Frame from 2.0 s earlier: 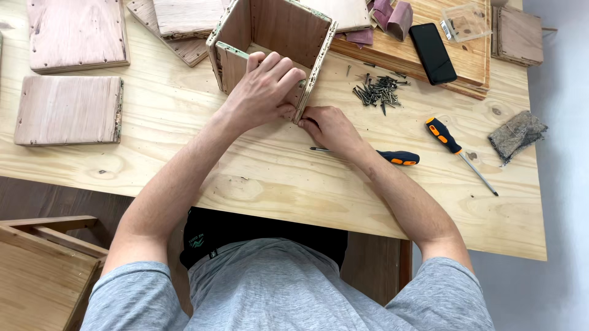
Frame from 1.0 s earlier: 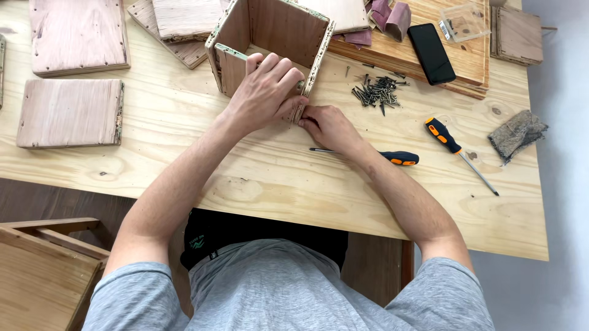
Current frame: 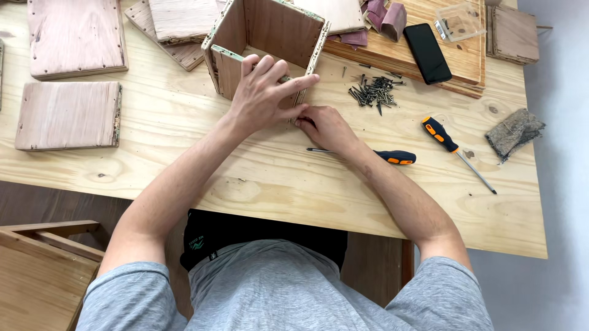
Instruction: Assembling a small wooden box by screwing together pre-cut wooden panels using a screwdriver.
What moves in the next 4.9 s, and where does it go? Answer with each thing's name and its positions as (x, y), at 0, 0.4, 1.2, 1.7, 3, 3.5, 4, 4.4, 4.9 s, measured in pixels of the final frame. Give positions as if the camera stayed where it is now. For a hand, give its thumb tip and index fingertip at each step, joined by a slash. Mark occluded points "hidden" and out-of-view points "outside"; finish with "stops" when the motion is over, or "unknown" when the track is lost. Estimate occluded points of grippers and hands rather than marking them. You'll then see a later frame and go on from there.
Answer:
long black and orange screwdriver: (376, 155) (376, 155) (369, 149) (363, 146) (366, 138) stops
right hand: (298, 122)/(302, 123) (311, 128)/(317, 115) (370, 155)/(368, 142) (366, 152)/(365, 140) (387, 144)/(393, 134) (399, 123)/(395, 123) (397, 126)/(393, 124) (391, 141)/(395, 124) (392, 139)/(397, 125)

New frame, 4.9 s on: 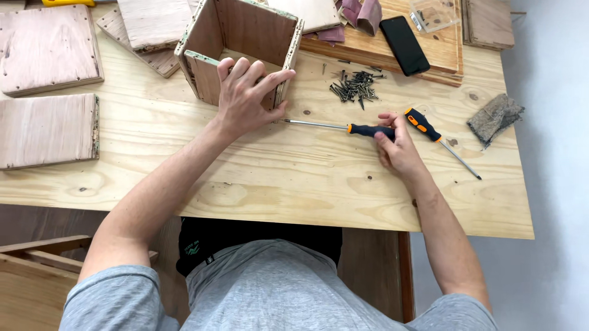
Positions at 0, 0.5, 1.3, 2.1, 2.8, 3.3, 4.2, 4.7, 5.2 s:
left hand: (287, 96)/(290, 73) (286, 96)/(290, 74) (285, 96)/(289, 74) (286, 96)/(289, 72) (284, 95)/(288, 74) (281, 100)/(287, 76) (282, 99)/(262, 82) stops
right hand: (376, 131)/(380, 117) (376, 137)/(379, 120) (377, 134)/(387, 119) (375, 135)/(381, 121) (378, 136)/(379, 125) (381, 128)/(381, 123) (371, 140)/(378, 125) (374, 130)/(371, 133) (373, 140)/(382, 127)

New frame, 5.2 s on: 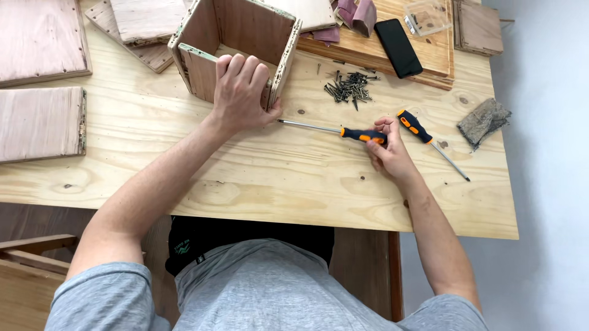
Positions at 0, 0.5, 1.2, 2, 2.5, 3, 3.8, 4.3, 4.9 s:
small wooden box: (236, 47) (235, 46) (233, 46) (233, 45) (232, 45) (234, 46) (244, 56) (273, 69) (264, 73)
long black and orange screwdriver: (341, 131) (342, 131) (338, 132) (340, 130) (338, 139) (340, 135) (379, 99) outside outside
small dark screw: (277, 120) (277, 120) (274, 119) (274, 120) (275, 120) (276, 119) (278, 116) (282, 110) (259, 115)
left hand: (275, 97)/(259, 82) (274, 97)/(260, 80) (273, 98)/(255, 81) (275, 104)/(256, 79) (273, 101)/(255, 79) (275, 99)/(254, 81) (274, 92)/(248, 57) (258, 68)/(234, 68) (250, 70)/(225, 67)
right hand: (369, 140)/(377, 127) (369, 139)/(375, 123) (368, 135)/(370, 126) (362, 139)/(367, 128) (366, 137)/(357, 142) (368, 136)/(368, 125) (429, 90)/(451, 64) outside outside

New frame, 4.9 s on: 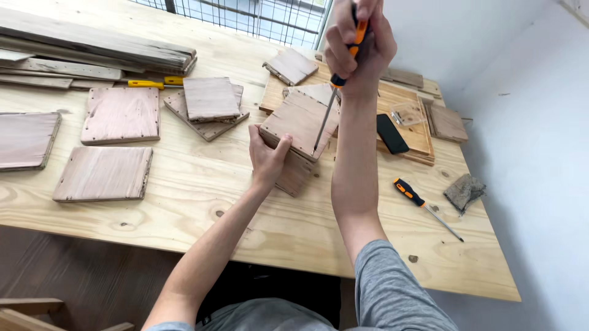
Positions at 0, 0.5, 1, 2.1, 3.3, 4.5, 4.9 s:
small wooden box: (297, 138) (300, 138) (298, 141) (297, 142) (291, 135) (296, 123) (302, 126)
long black and orange screwdriver: (336, 85) (337, 79) (330, 100) (333, 84) (341, 106) (299, 238) (375, 151)
left hand: (288, 135)/(269, 133) (286, 136)/(269, 120) (285, 137)/(269, 122) (284, 138)/(268, 122) (318, 154)/(314, 146) (322, 150)/(318, 136) (322, 151)/(325, 138)
right hand: (375, 7)/(361, 22) (359, 5)/(348, 10) (354, 14)/(337, 16) (355, 8)/(342, 24) (383, 17)/(362, 50) (313, 287)/(298, 256) (432, 143)/(396, 119)

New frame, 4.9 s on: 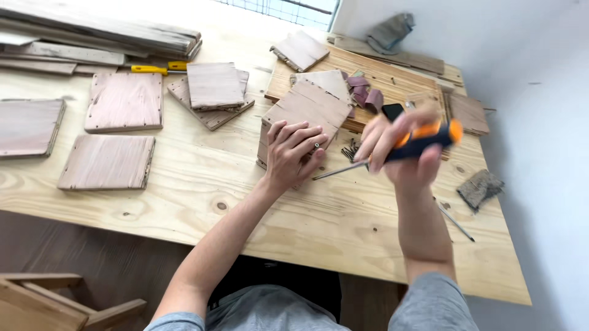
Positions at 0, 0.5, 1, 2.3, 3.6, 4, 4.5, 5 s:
small wooden box: (304, 124) (301, 135) (299, 133) (297, 134) stops
long black and orange screwdriver: (377, 160) (352, 91) (364, 83) (325, 97) (337, 101) (338, 97) (335, 94) (342, 97)
left hand: (324, 151)/(328, 138) (320, 150)/(323, 147) (320, 149)/(321, 148) (316, 149)/(321, 149) stops
right hand: (441, 155)/(402, 126) (409, 13)/(386, 9) (426, 14)/(399, 7) (338, 22)/outside outside/(354, 7) (387, 8)/(372, 29) outside/(347, 8) (383, 5)/(367, 20)

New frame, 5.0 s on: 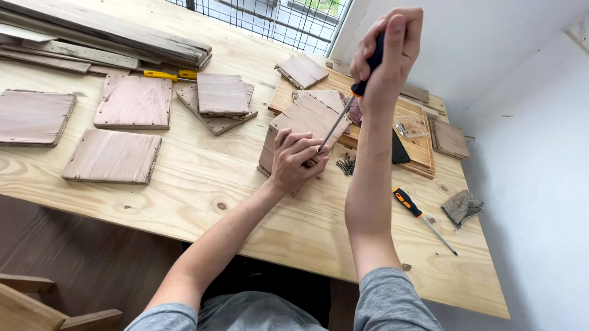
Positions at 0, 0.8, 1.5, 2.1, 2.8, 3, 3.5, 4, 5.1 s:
long black and orange screwdriver: (355, 95) (349, 94) (345, 108) (346, 96) (349, 88) (344, 87) (347, 82) (335, 95) (340, 88)
left hand: (328, 155)/(322, 152) (327, 151)/(323, 151) (325, 153)/(321, 151) (295, 139)/(292, 117) (287, 119)/(279, 127) (288, 121)/(280, 128) (288, 121)/(283, 125) (288, 122)/(284, 125) (297, 128)/(294, 114)
right hand: (396, 18)/(381, 31) (375, 10)/(370, 18) (377, 22)/(373, 23) (382, 22)/(365, 32) (396, 21)/(361, 45) (372, 12)/(356, 30) (376, 4)/(364, 13) (355, 17)/(346, 12) (365, 17)/(356, 21)

